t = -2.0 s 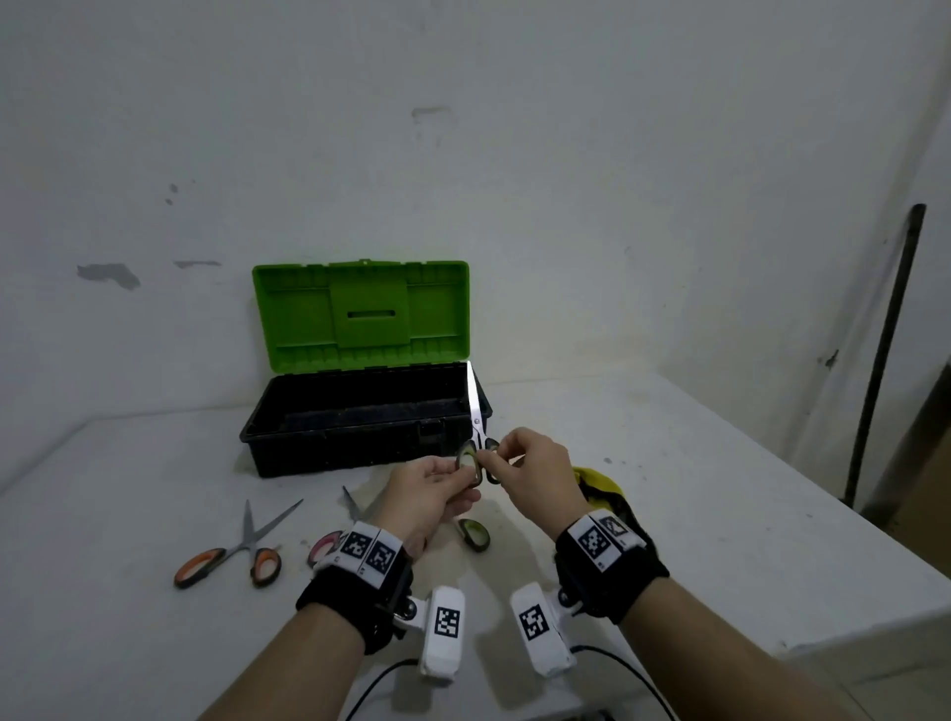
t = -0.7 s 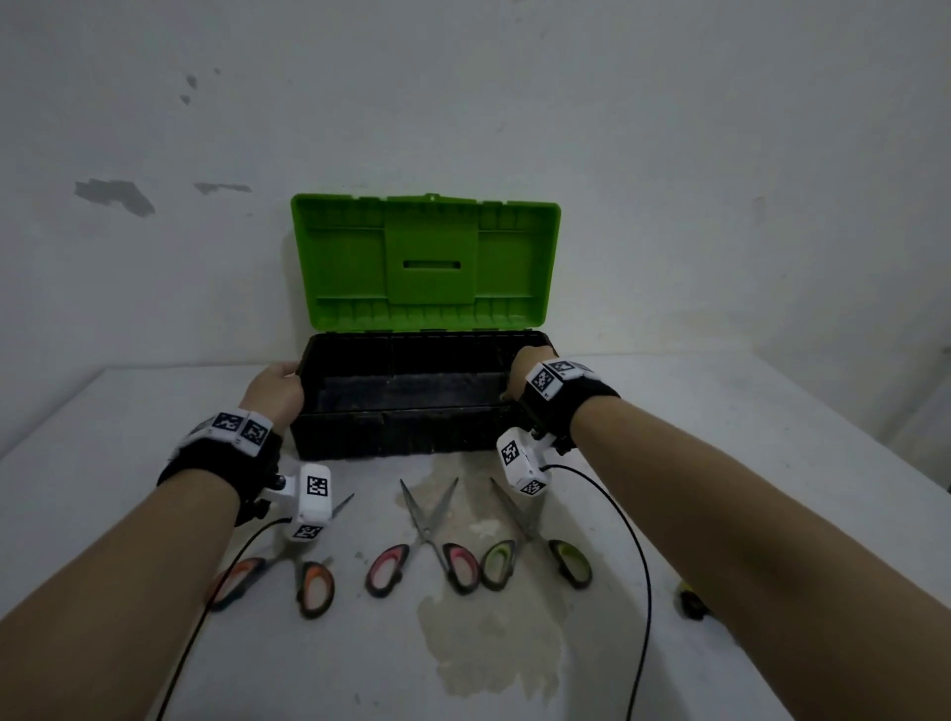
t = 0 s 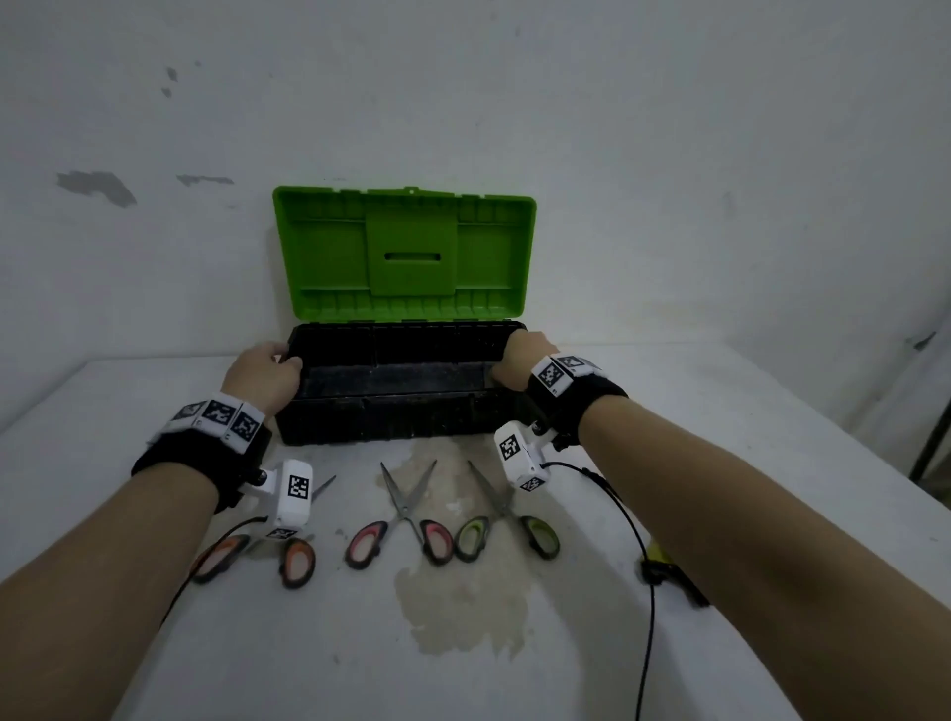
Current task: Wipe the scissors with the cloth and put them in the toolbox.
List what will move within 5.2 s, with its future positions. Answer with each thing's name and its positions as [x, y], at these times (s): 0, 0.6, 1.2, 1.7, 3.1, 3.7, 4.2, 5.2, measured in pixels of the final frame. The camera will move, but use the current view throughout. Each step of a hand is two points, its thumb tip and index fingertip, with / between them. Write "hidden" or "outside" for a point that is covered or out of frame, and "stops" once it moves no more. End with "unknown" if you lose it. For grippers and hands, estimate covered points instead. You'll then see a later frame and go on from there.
green-handled scissors: [504, 513] [504, 513] [503, 507] [526, 490] [562, 492] [566, 501] stops
yellow cloth with black trim: [663, 565] [663, 565] [693, 532] [687, 522] [638, 595] [690, 558] [702, 552] [698, 558]
left hand: [295, 360]/[287, 352] [490, 488]/[484, 514] [487, 535]/[488, 552] [521, 498]/[525, 522] [588, 515]/[575, 535] [592, 521]/[567, 547] stops
right hand: [500, 371]/[512, 370] [687, 472]/[680, 475] [676, 524]/[711, 512] [671, 436]/[667, 447] [592, 492]/[591, 466] [639, 452]/[628, 439] [642, 436]/[632, 434] [641, 453]/[631, 445]

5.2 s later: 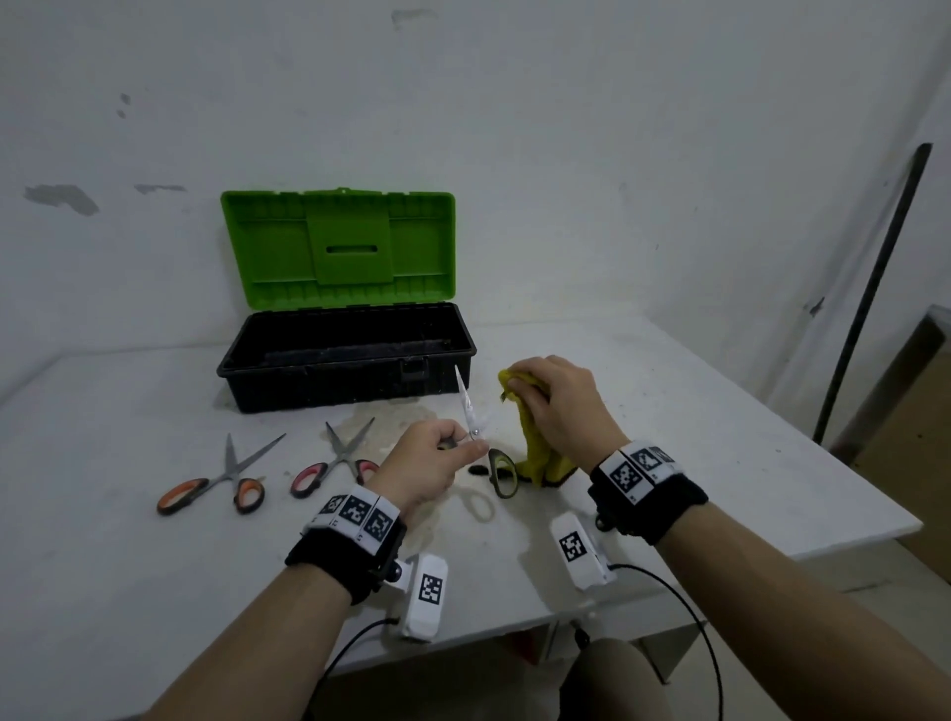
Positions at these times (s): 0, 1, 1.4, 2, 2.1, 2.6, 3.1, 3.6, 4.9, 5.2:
green-handled scissors: [475, 434] [479, 429] [476, 432] [479, 434] [478, 435] [478, 429] [464, 420] [455, 419] stops
yellow cloth with black trim: [538, 440] [536, 431] [549, 436] [548, 432] [552, 430] [538, 463] [528, 471] [502, 464] [503, 468] [515, 434]
left hand: [485, 440]/[465, 455] [488, 434]/[469, 446] [486, 438]/[466, 454] [487, 441]/[469, 455] [488, 441]/[469, 453] [462, 438]/[471, 437] [453, 405]/[452, 407] [453, 399]/[468, 418] [447, 396]/[463, 422] [448, 397]/[457, 425]
right hand: [514, 379]/[510, 376] [515, 373]/[510, 368] [527, 362]/[527, 367] [529, 364]/[530, 361] [536, 362]/[535, 359] [506, 394]/[502, 388] [494, 407]/[488, 403] [474, 405]/[474, 389] [475, 399]/[466, 396] [500, 362]/[494, 361]

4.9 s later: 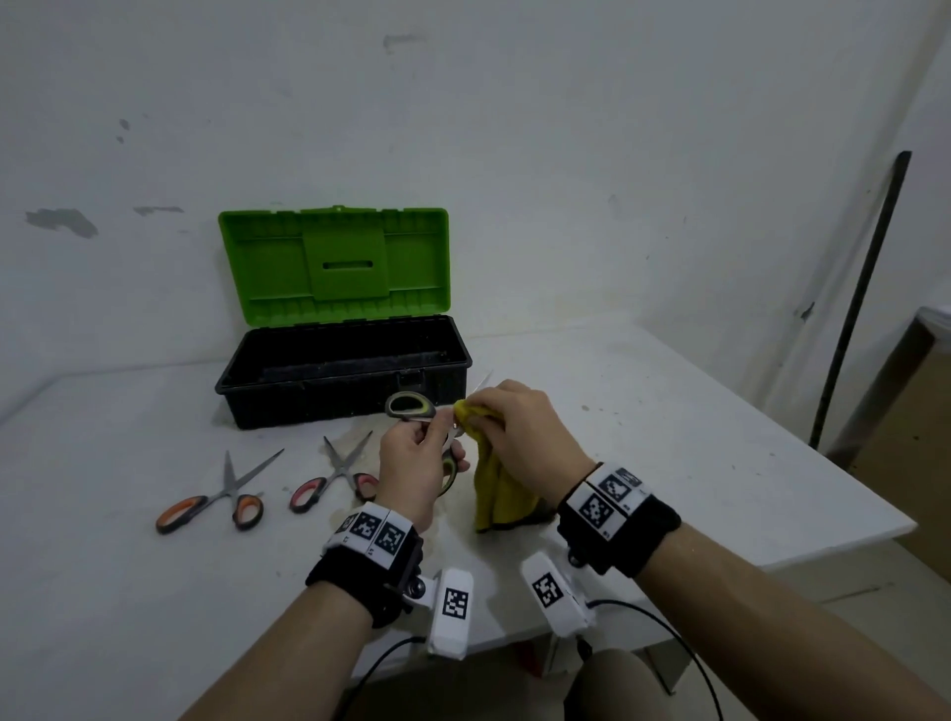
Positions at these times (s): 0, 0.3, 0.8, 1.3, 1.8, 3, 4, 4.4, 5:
yellow cloth with black trim: [499, 479] [511, 445] [511, 453] [505, 454] [503, 475] [522, 446] [500, 499] [496, 505] [495, 506]
right hand: [470, 411]/[462, 408] [494, 374]/[488, 373] [490, 394]/[484, 391] [492, 390]/[484, 387] [480, 417]/[472, 417] [511, 375]/[507, 382] [466, 428]/[448, 425] [459, 438]/[454, 442] [458, 440]/[452, 441]

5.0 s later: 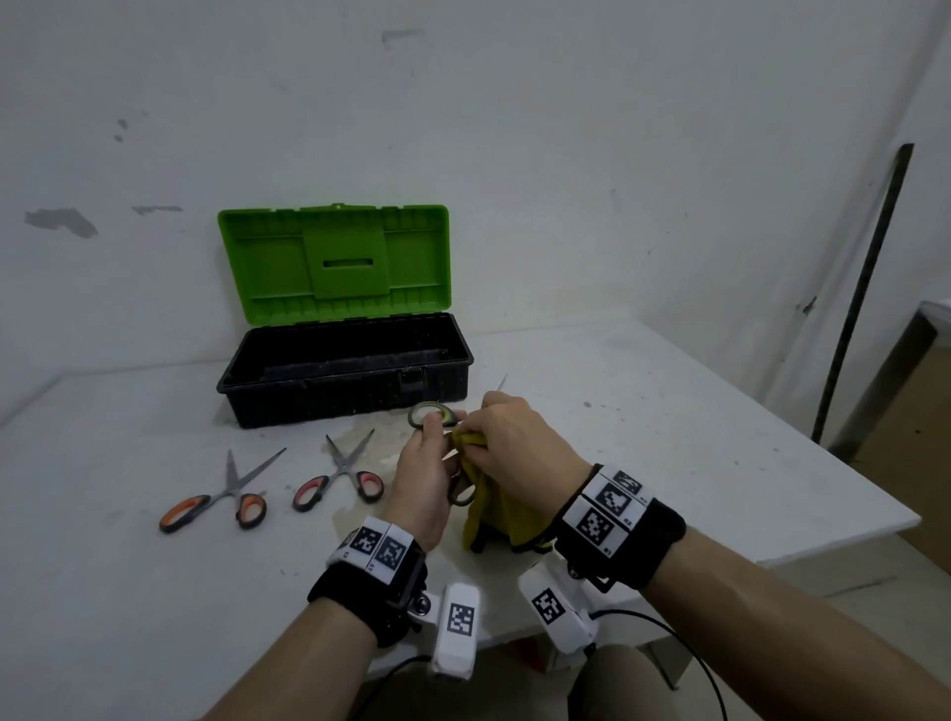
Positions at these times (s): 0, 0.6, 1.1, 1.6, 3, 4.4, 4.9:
green-handled scissors: [453, 437] [452, 436] [453, 437] [454, 437] [458, 424] [470, 439] [475, 435]
yellow cloth with black trim: [498, 502] [499, 507] [501, 494] [502, 511] [520, 488] [523, 475] [521, 485]
left hand: [433, 413]/[469, 420] [419, 409]/[455, 412] [425, 406]/[462, 412] [438, 408]/[472, 414] [453, 433]/[463, 436] [471, 437]/[467, 445] [475, 436]/[474, 442]
right hand: [460, 436]/[454, 438] [467, 447]/[459, 442] [470, 421]/[464, 427] [461, 453]/[456, 457] [506, 420]/[500, 422] [485, 415]/[487, 409] [491, 433]/[478, 419]

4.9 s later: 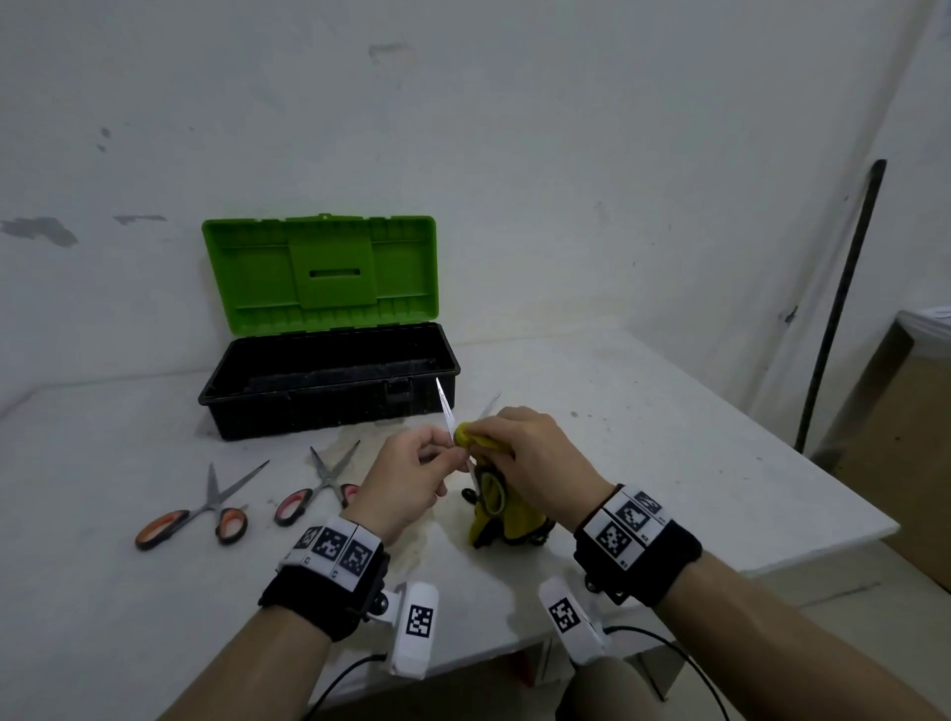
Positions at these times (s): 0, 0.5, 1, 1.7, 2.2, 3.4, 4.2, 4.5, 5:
green-handled scissors: [461, 447] [462, 453] [461, 447] [461, 452] [459, 448] [470, 460] [442, 440] [445, 444] [449, 445]
yellow cloth with black trim: [507, 498] [514, 495] [511, 493] [505, 466] [503, 467] [521, 491] [503, 491] [501, 470] [508, 463]
left hand: [461, 448]/[459, 455] [461, 450]/[459, 458] [456, 446]/[455, 456] [460, 453]/[456, 461] [453, 447]/[450, 459] [462, 465]/[459, 448] [436, 428]/[448, 447] stops
right hand: [476, 445]/[463, 431] [476, 437]/[465, 435] [486, 437]/[471, 424] [492, 418]/[480, 413] [482, 435]/[471, 428] [490, 423]/[486, 425] [467, 433]/[462, 425] [486, 403]/[480, 402] [511, 390]/[504, 384]

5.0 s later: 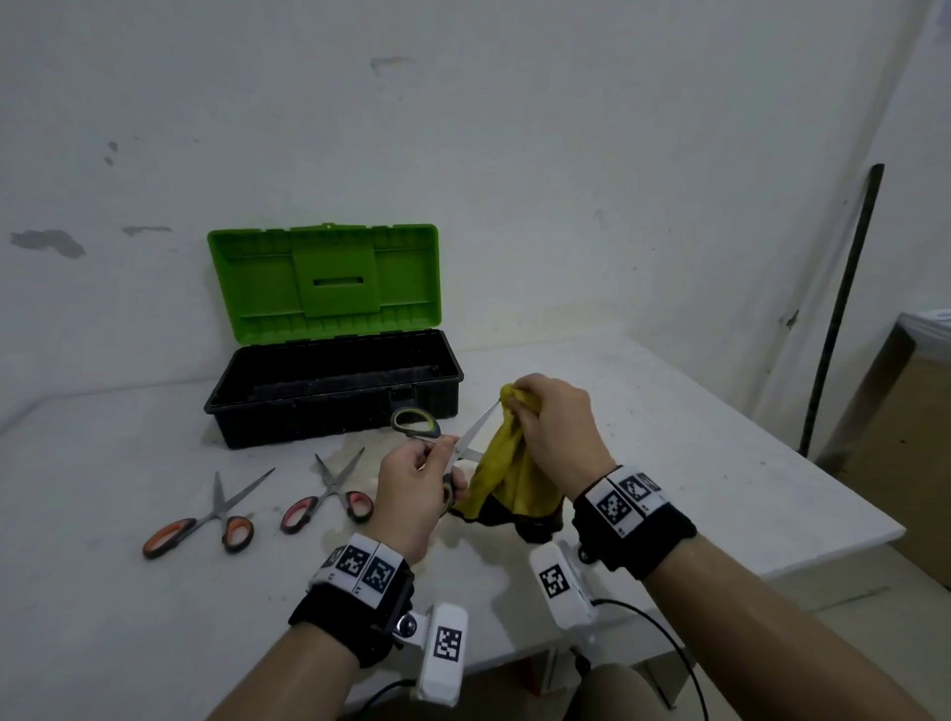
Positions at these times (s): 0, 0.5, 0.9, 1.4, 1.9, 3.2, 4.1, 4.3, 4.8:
yellow cloth with black trim: [513, 470] [503, 479] [505, 473] [494, 501] [496, 498] [503, 514] stops
left hand: [445, 437]/[458, 452] [443, 434]/[458, 446] [444, 436]/[457, 452] [446, 436]/[461, 452] [453, 436]/[464, 456] [447, 433]/[462, 447] [431, 428]/[466, 429] [434, 435]/[470, 435] [435, 430]/[472, 435]
right hand: [514, 396]/[508, 391] [495, 412]/[488, 402] [504, 405]/[496, 396] [484, 436]/[481, 435] [478, 425]/[469, 423] [467, 440]/[460, 440] [461, 455]/[443, 447] [462, 462]/[447, 453] [469, 457]/[456, 449]

